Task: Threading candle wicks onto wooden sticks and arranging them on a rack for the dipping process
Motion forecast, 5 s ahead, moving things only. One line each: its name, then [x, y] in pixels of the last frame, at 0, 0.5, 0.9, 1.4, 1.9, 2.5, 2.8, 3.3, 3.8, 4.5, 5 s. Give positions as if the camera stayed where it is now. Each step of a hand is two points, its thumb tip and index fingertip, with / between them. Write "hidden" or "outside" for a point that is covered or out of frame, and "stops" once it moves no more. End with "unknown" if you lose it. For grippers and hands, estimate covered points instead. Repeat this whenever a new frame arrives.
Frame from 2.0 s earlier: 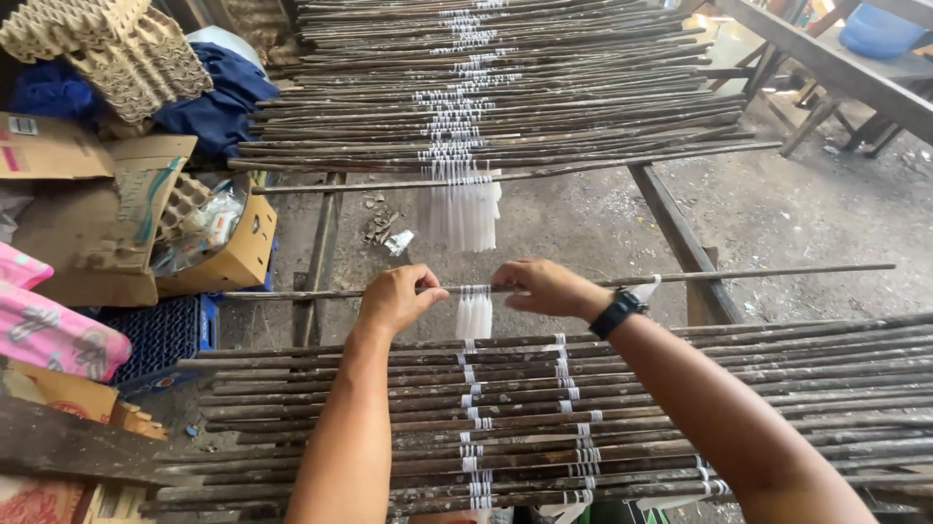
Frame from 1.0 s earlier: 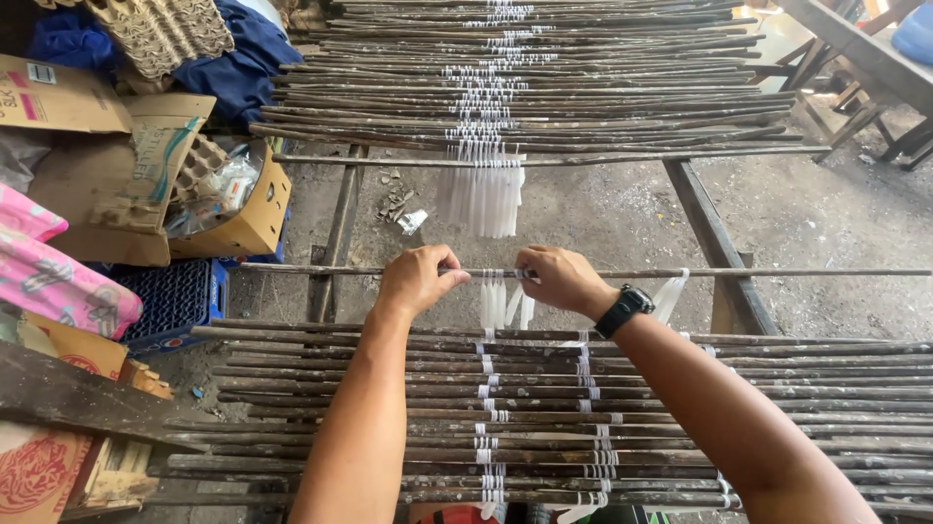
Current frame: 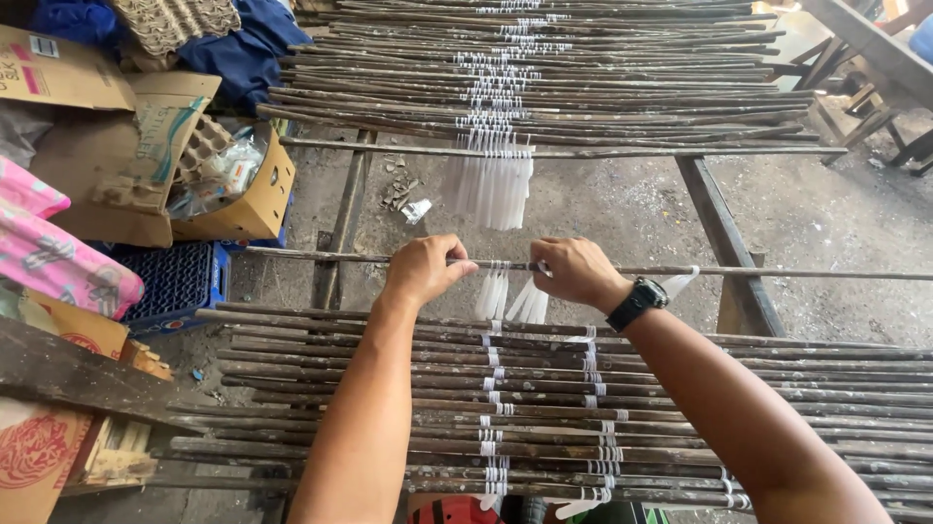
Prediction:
wooden stick with hanging white candles: [583, 269] [586, 269] [588, 269] [591, 275] [599, 283] [594, 291] [590, 321] stops
wooden stick with hanging white candles: [561, 154] [561, 154] [561, 154] [561, 154] [561, 154] [561, 154] [561, 154] [561, 154] [561, 154] [604, 214] [614, 266]
left hand: [470, 272]/[462, 269] [472, 273]/[464, 270] [471, 273]/[464, 269] [470, 276]/[463, 272] [506, 280]/[503, 277] [457, 258]/[442, 267] [466, 273]/[450, 282] [469, 275]/[454, 284] [475, 279]/[459, 286] [471, 248]/[461, 235] [456, 258]/[452, 240]
right hand: [539, 277]/[543, 268] [541, 259]/[536, 260] [546, 270]/[547, 270] [584, 278]/[584, 277] [591, 286]/[591, 287] [617, 293]/[611, 293] [623, 324]/[615, 322] [620, 321]/[607, 323] [580, 196]/[577, 182] [560, 214]/[556, 204] [569, 274]/[563, 256]

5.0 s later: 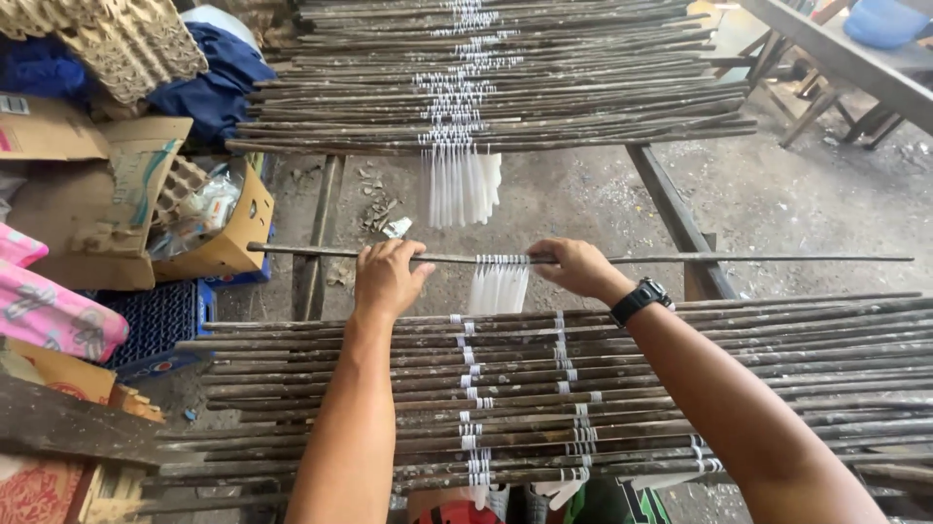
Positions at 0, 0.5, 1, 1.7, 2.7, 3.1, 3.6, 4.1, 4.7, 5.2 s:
right hand: [535, 271]/[529, 255] [526, 272]/[519, 255] [522, 272]/[522, 257] [537, 268]/[536, 259] [572, 245]/[563, 248] [562, 257]/[560, 254] [621, 264]/[619, 263] [625, 264]/[621, 257] [507, 287]/[508, 268] [537, 278]/[536, 270]

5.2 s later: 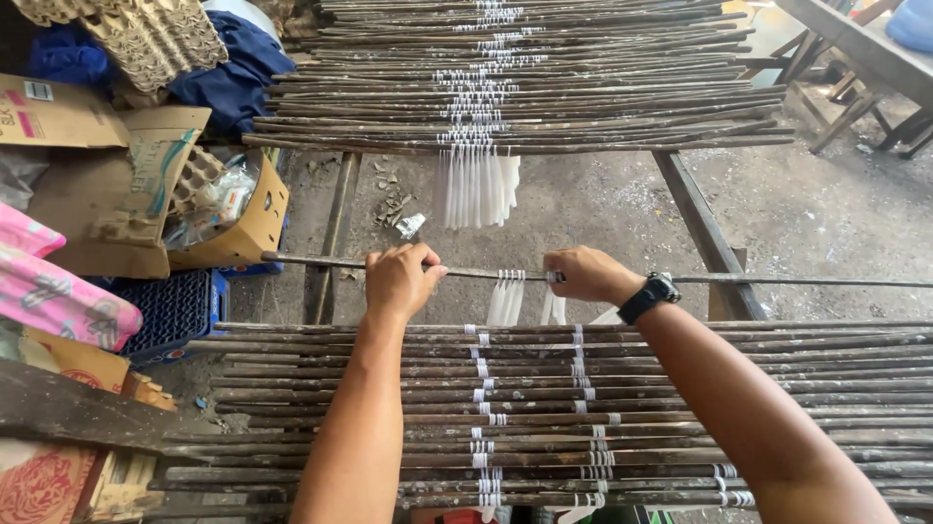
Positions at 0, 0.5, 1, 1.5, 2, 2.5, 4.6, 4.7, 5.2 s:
wooden stick with hanging white candles: [595, 278] [596, 274] [600, 277] [604, 278] [603, 284] [581, 295] [575, 323] stops
left hand: [439, 270]/[434, 267] [440, 270]/[435, 265] [442, 271]/[436, 266] [452, 273]/[450, 256] [490, 286]/[492, 284] [462, 262]/[444, 276] [461, 270]/[449, 279] [459, 272]/[448, 280] [455, 278]/[444, 282]
right hand: [554, 287]/[553, 279] [529, 286]/[531, 277] [573, 289]/[567, 279] [571, 279]/[560, 275] [572, 286]/[557, 281] [582, 278]/[565, 275] unknown

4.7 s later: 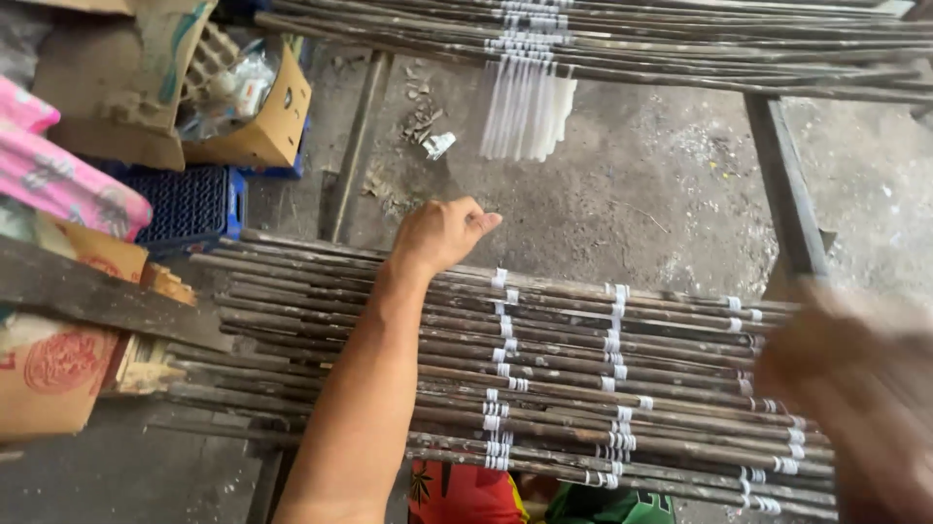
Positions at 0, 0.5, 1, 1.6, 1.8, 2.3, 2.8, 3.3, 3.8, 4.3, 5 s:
wooden stick with hanging white candles: hidden [595, 72] [604, 168] [603, 215] [598, 210] [601, 214] [593, 220] [592, 218] [572, 220] [585, 227] [605, 228]
left hand: [498, 220]/[483, 226] [492, 227]/[478, 228] [481, 196]/[476, 180] [473, 224]/[470, 209] [472, 219]/[469, 206] [472, 220]/[470, 207] [474, 225]/[472, 214] [475, 224]/[472, 217] [479, 222]/[470, 222] [482, 228]/[473, 226] [479, 228]/[468, 229]
right hand: [725, 347]/[687, 285] [589, 114]/[599, 66] [604, 178]/[604, 167] [579, 230]/[560, 208] [560, 229]/[546, 209] [557, 232]/[548, 212] [551, 238]/[545, 217] [556, 235]/[554, 218] [709, 235]/[711, 218] [724, 232]/[715, 219] [524, 245]/[528, 224]

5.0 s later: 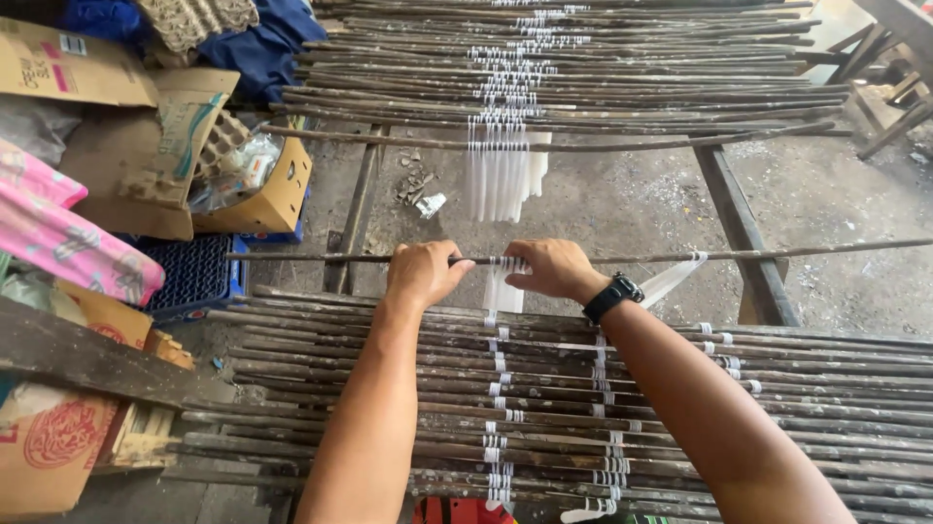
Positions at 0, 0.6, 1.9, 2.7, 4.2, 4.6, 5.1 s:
wooden stick with hanging white candles: [580, 261] [578, 262] [580, 262] [580, 260] [585, 298] [593, 312] [598, 313]
left hand: [468, 267]/[458, 269] [467, 269]/[458, 270] [469, 267]/[460, 269] [472, 266]/[463, 267] [488, 261]/[468, 282] [484, 299]/[479, 298] [487, 282]/[478, 294]
right hand: [510, 280]/[512, 263] [515, 275]/[517, 260] [509, 275]/[512, 264] [555, 272]/[555, 264] [623, 297]/[601, 292] [629, 317]/[617, 313] [640, 303]/[625, 302]

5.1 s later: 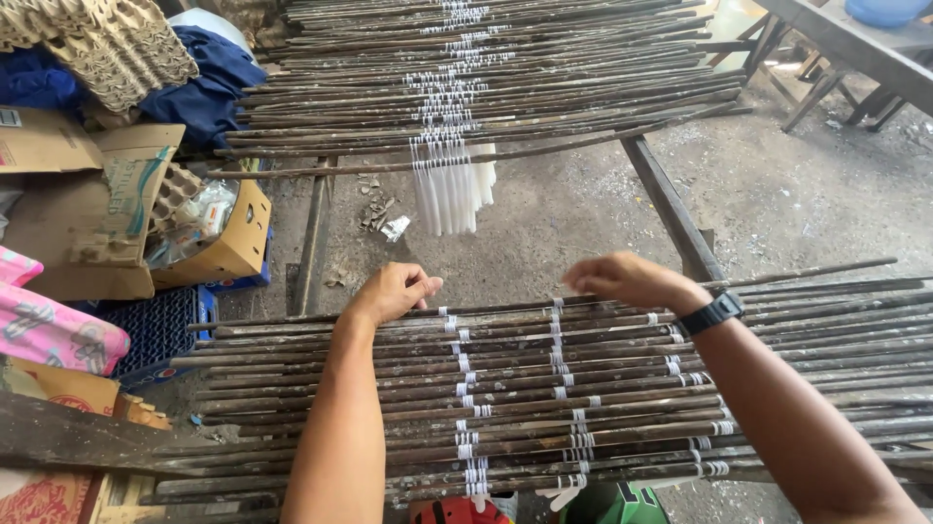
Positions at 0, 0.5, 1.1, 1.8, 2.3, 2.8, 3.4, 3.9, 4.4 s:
curved wooden stick with hanging white candles: [475, 159] [475, 159] [519, 184] [492, 241] [495, 241] [503, 238] [502, 238] [499, 246] [496, 249]
left hand: [438, 285]/[433, 298] [439, 292]/[426, 306] [439, 292]/[427, 303] [399, 267]/[392, 252] [405, 268]/[396, 258] [408, 276]/[394, 259] [410, 273]/[396, 261] stops
right hand: [579, 282]/[567, 284] [510, 200]/[502, 179] [497, 187]/[492, 175] [504, 244]/[499, 235] [487, 257]/[487, 245] [489, 258]/[483, 243] [467, 263]/[475, 251] [501, 258]/[505, 251] [533, 257]/[523, 246]

